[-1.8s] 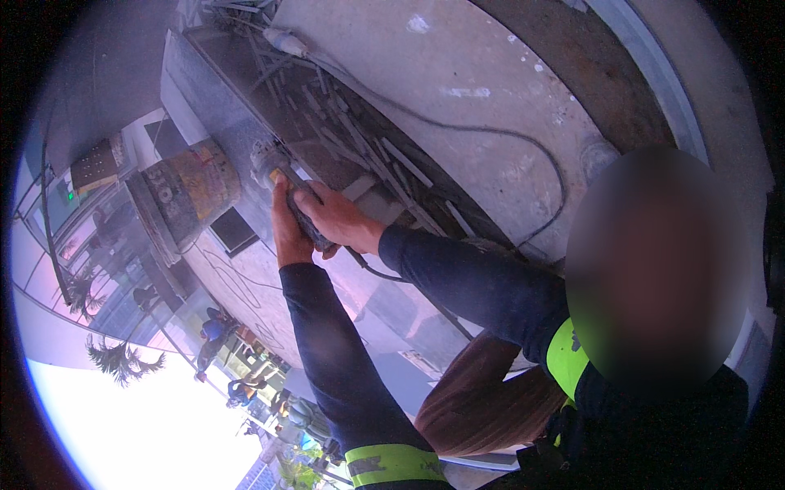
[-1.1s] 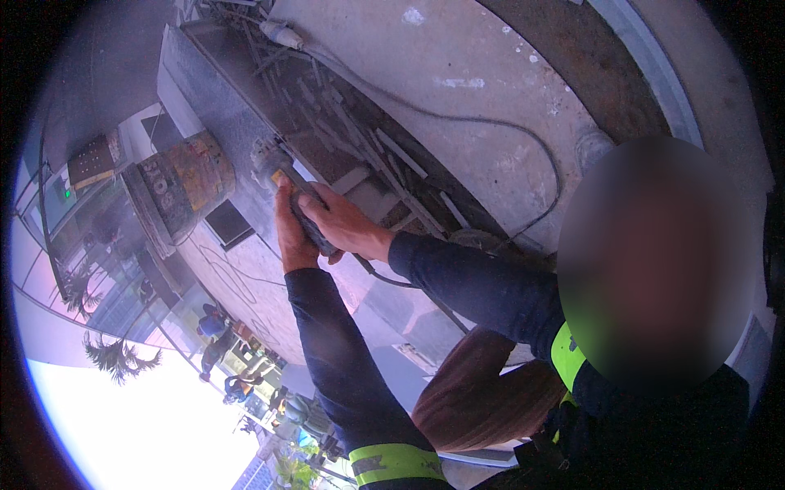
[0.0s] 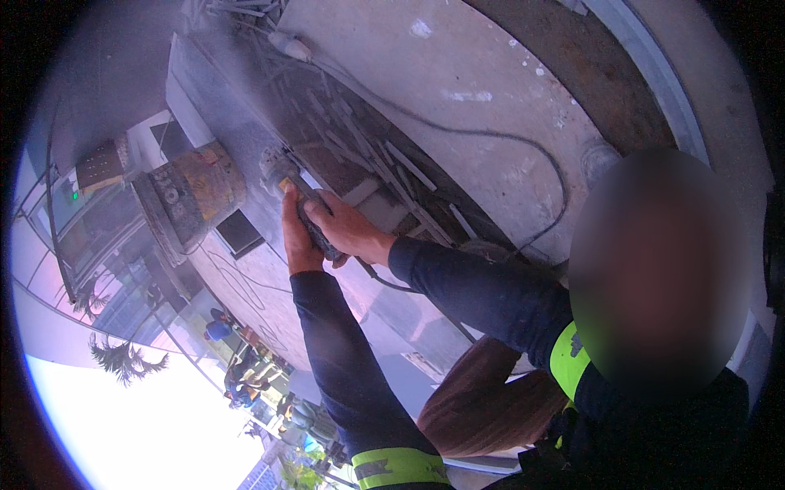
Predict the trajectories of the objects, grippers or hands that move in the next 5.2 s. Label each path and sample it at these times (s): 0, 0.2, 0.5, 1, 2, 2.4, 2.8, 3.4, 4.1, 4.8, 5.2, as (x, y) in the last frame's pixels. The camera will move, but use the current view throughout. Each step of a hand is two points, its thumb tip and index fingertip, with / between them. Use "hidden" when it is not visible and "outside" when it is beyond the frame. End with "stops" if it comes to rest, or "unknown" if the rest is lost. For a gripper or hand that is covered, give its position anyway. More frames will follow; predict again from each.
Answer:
corded angle grinder: (299, 198) (297, 193) (297, 192) (303, 201) (314, 218) (312, 215) (305, 203) (301, 193) (310, 213) (310, 208) (303, 200)
left hand: (284, 187)/(312, 188) (283, 183)/(309, 181) (284, 181)/(312, 179) (286, 188)/(315, 189) (300, 210)/(328, 211) (297, 205)/(326, 206) (291, 194)/(318, 194) (288, 182)/(316, 185) (294, 202)/(324, 203) (294, 198)/(324, 199) (289, 189)/(318, 190)
right hand: (308, 204)/(312, 198) (305, 199)/(309, 196) (305, 196)/(309, 193) (311, 206)/(314, 201) (327, 228)/(327, 220) (324, 223)/(325, 215) (316, 210)/(317, 202) (308, 198)/(311, 194) (319, 220)/(321, 213) (318, 214)/(320, 208) (311, 204)/(313, 203)

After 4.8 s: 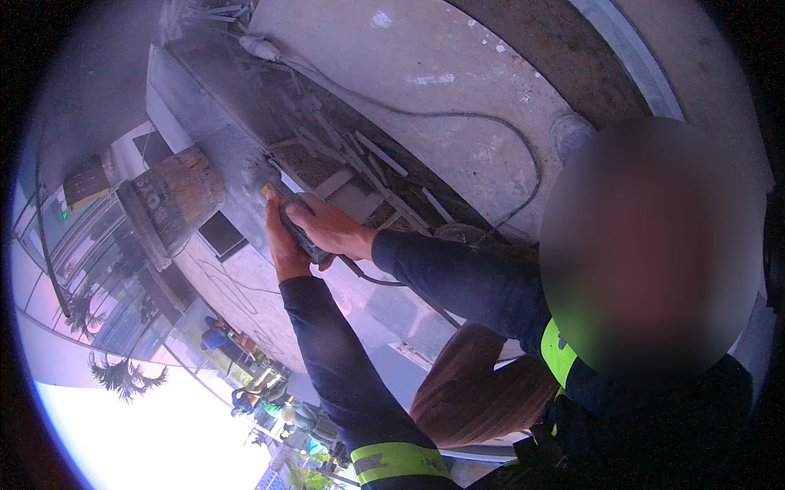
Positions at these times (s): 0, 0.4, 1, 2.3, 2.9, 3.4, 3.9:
corded angle grinder: (282, 203) (276, 196) (285, 205) (297, 190) (307, 189) (305, 199) (301, 213)
left hand: (267, 195)/(296, 194) (261, 187)/(290, 186) (268, 197)/(295, 197) (287, 179)/(311, 180) (298, 173)/(321, 175) (287, 200)/(309, 191) (287, 206)/(314, 203)
right hand: (289, 208)/(293, 204) (282, 199)/(286, 200) (291, 210)/(294, 202) (305, 191)/(309, 204) (311, 186)/(318, 207) (309, 208)/(308, 211) (312, 219)/(310, 219)

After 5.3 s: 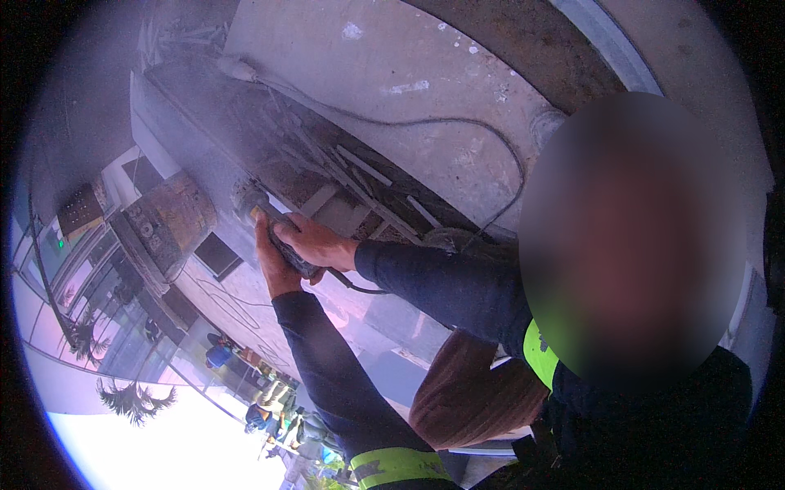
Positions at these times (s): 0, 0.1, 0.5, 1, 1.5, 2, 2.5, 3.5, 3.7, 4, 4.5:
corded angle grinder: (270, 222) (270, 225) (275, 234) (282, 235) (270, 220) (272, 229) (280, 232) (286, 230) (284, 233) (279, 234) (273, 222)
left hand: (254, 215)/(280, 210) (257, 217)/(282, 213) (263, 226)/(288, 220) (269, 231)/(294, 225) (253, 217)/(282, 214) (258, 225)/(284, 219) (265, 227)/(292, 221) (270, 233)/(294, 223) (268, 232)/(293, 220) (264, 232)/(289, 220) (258, 217)/(281, 209)
right hand: (275, 226)/(279, 227) (279, 229)/(282, 230) (287, 238)/(288, 240) (293, 244)/(293, 240) (276, 237)/(277, 232) (281, 240)/(282, 237) (290, 246)/(288, 238) (294, 245)/(291, 238) (293, 239)/(292, 235) (289, 237)/(289, 235) (277, 227)/(281, 220)

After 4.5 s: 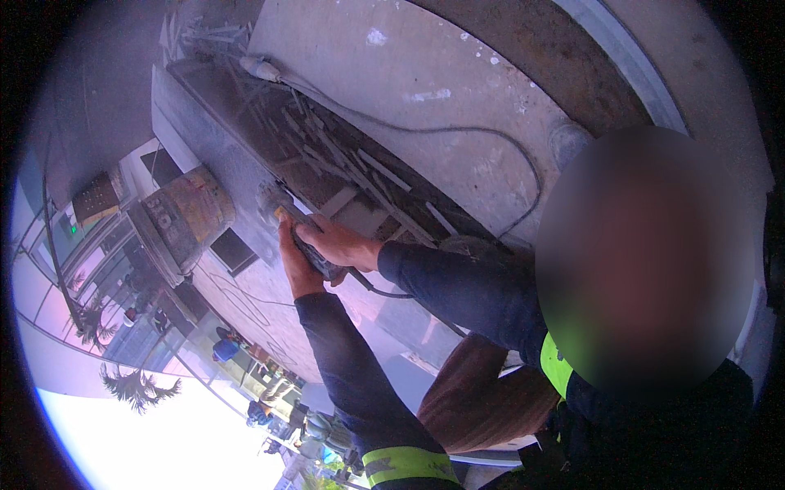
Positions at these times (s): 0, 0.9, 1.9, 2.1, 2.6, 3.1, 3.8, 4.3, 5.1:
corded angle grinder: (294, 224) (309, 235) (301, 238) (313, 241) (320, 286) (346, 356) (333, 354) (358, 334) (319, 238)
left hand: (280, 219)/(303, 212) (295, 232)/(319, 228) (290, 231)/(313, 227) (298, 242)/(322, 237) (316, 300)/(331, 275) (364, 357)/(365, 333) (351, 359)/(330, 324) (384, 335)/(369, 306) (313, 238)/(325, 229)
right hand: (299, 229)/(302, 223) (318, 241)/(317, 239) (311, 243)/(314, 246) (319, 258)/(324, 249) (348, 336)/(331, 279) (410, 379)/(354, 324) (420, 381)/(368, 317) (439, 360)/(390, 305) (357, 299)/(339, 230)

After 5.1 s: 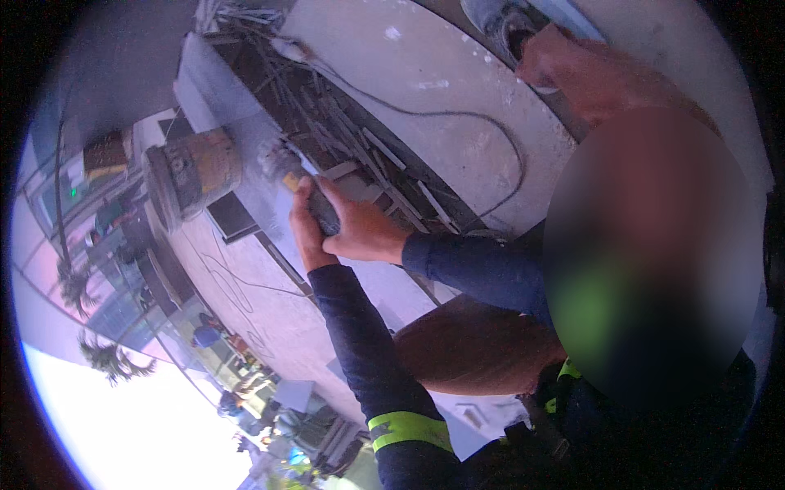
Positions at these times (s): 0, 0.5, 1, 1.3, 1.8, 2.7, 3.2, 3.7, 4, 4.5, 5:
corded angle grinder: (302, 186) (284, 176) (275, 177) (281, 174) (285, 182) (295, 191) (299, 195) (301, 203) (300, 210) (311, 209) (307, 204)
left hand: (297, 188)/(309, 184) (274, 177)/(291, 175) (273, 177)/(291, 175) (274, 178)/(293, 176) (277, 185)/(297, 182) (284, 189)/(305, 184) (288, 195)/(307, 193) (290, 207)/(311, 203) (295, 209)/(317, 205) (306, 211)/(324, 207) (302, 205)/(318, 200)
right hand: (329, 246)/(322, 179) (298, 224)/(306, 170) (290, 220)/(299, 167) (292, 217)/(301, 169) (301, 230)/(308, 178) (310, 241)/(316, 189) (316, 248)/(320, 192) (320, 257)/(323, 198) (327, 259)/(329, 199) (336, 262)/(334, 202) (333, 256)/(333, 200)

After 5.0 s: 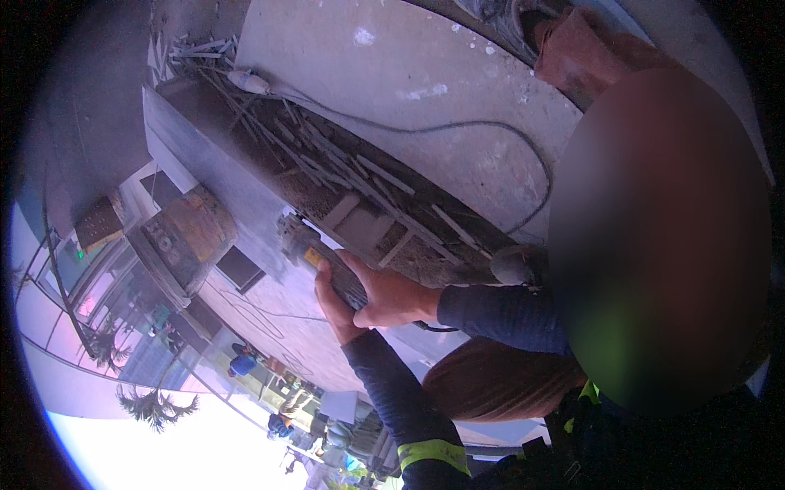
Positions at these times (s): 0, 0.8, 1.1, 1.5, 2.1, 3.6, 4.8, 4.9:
corded angle grinder: (324, 261) (315, 255) (309, 247) (306, 238) (303, 240) (328, 265) (306, 241) (304, 241)
left hand: (318, 263)/(335, 249) (307, 257)/(323, 243) (302, 249)/(320, 238) (296, 240)/(318, 233) (295, 237)/(315, 232) (321, 266)/(337, 254) (299, 240)/(321, 235) (299, 239)/(320, 236)
right hand: (365, 317)/(352, 249) (354, 308)/(341, 242) (346, 300)/(334, 234) (338, 294)/(327, 226) (336, 292)/(325, 226) (370, 322)/(354, 254) (340, 296)/(327, 231) (338, 295)/(325, 231)

